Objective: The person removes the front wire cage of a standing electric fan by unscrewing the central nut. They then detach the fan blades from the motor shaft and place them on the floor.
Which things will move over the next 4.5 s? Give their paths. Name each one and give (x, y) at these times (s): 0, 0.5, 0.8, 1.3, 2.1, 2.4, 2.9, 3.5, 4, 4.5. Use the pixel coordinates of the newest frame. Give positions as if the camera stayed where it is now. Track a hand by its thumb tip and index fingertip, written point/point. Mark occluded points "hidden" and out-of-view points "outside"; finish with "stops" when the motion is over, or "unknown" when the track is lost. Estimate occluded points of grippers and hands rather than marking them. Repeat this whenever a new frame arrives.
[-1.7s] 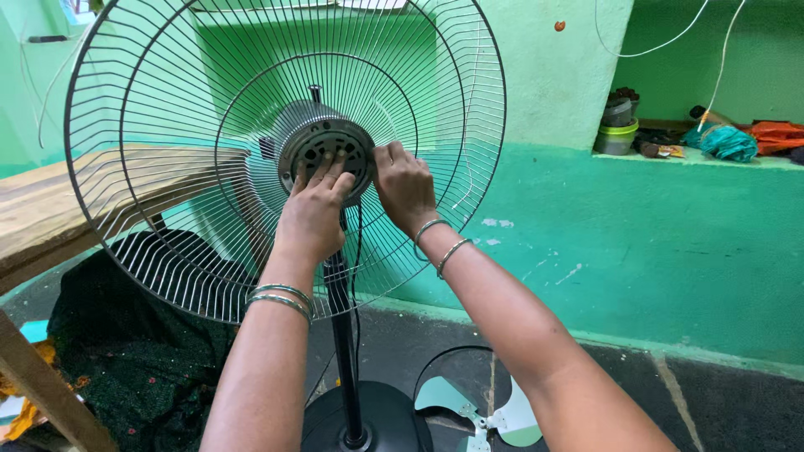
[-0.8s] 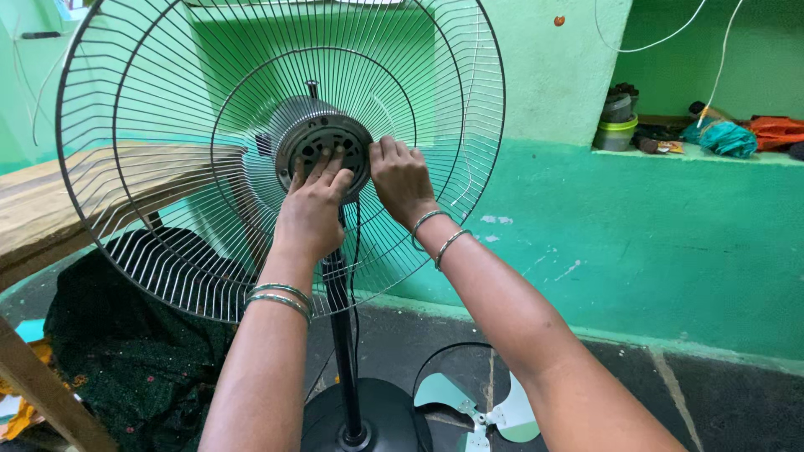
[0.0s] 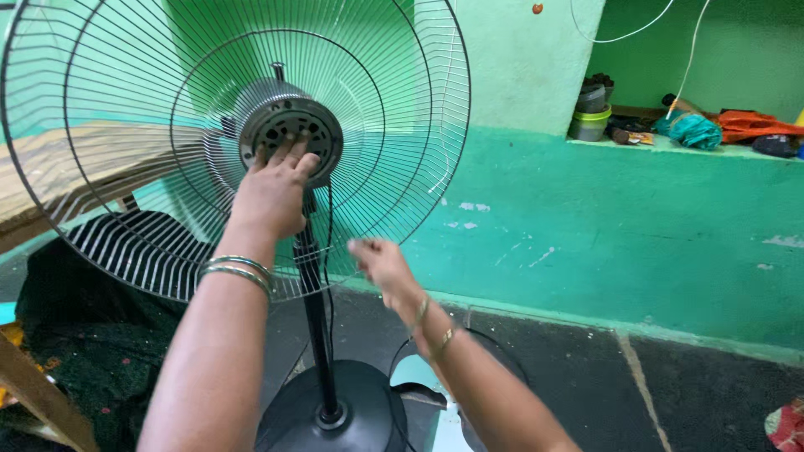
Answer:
small metal screw: hidden hidden outside outside outside outside hidden hidden (376, 449) (341, 392)
left hand: (295, 215)/(314, 157) (353, 292)/(340, 244) (406, 417)/(385, 371) outside outside outside outside outside outside (334, 388)/(341, 393)
right hand: (353, 247)/(353, 251) (421, 370)/(422, 377) (433, 412)/(439, 418) (425, 441)/(430, 443) outside outside outside outside outside/(375, 448) (347, 394)/(342, 388)

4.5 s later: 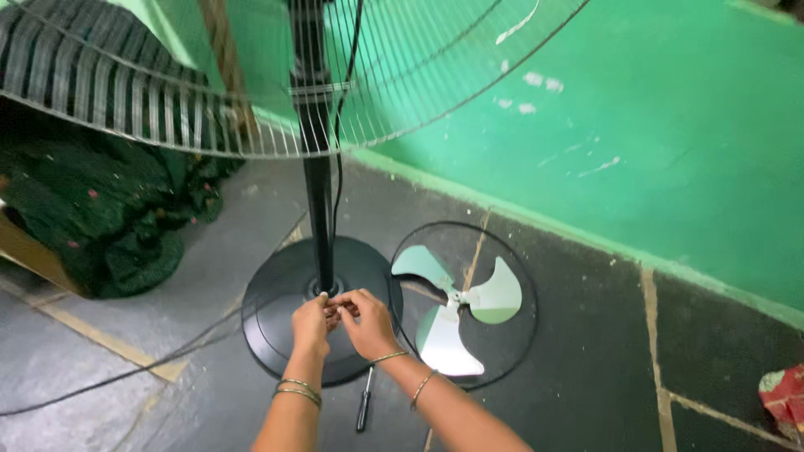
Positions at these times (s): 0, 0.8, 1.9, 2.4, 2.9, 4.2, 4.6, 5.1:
small metal screw: (337, 305) (432, 37) outside outside hidden hidden outside outside
left hand: (325, 293)/(331, 301) outside outside outside outside outside outside outside
right hand: (344, 309)/(338, 301) (434, 42)/(437, 37) outside outside outside/(351, 22) outside/(384, 16) outside/(381, 12) outside/(365, 8)

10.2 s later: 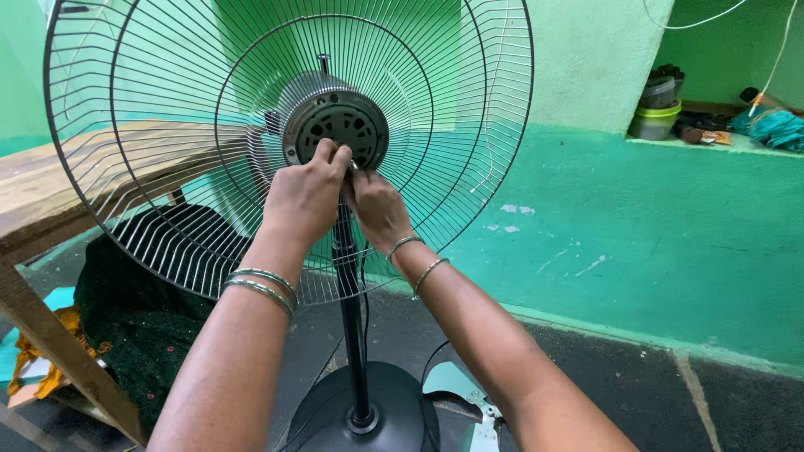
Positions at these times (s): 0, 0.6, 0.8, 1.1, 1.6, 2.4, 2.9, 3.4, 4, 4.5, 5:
left hand: (323, 191)/(338, 146) (320, 195)/(337, 146) (321, 194)/(338, 146) (323, 196)/(338, 147) (322, 196)/(339, 148) (324, 197)/(340, 149) (324, 198)/(339, 149) (324, 195)/(339, 148) (326, 199)/(339, 147) (325, 202)/(333, 157) (322, 230)/(319, 208)
right hand: (347, 187)/(355, 178) (348, 188)/(357, 181) (358, 199)/(350, 178) (348, 188)/(356, 181) (348, 191)/(356, 187) (349, 194)/(355, 178) (348, 196)/(353, 185) (342, 192)/(351, 187) (341, 184)/(350, 198) (340, 162)/(339, 142) (338, 185)/(340, 155)

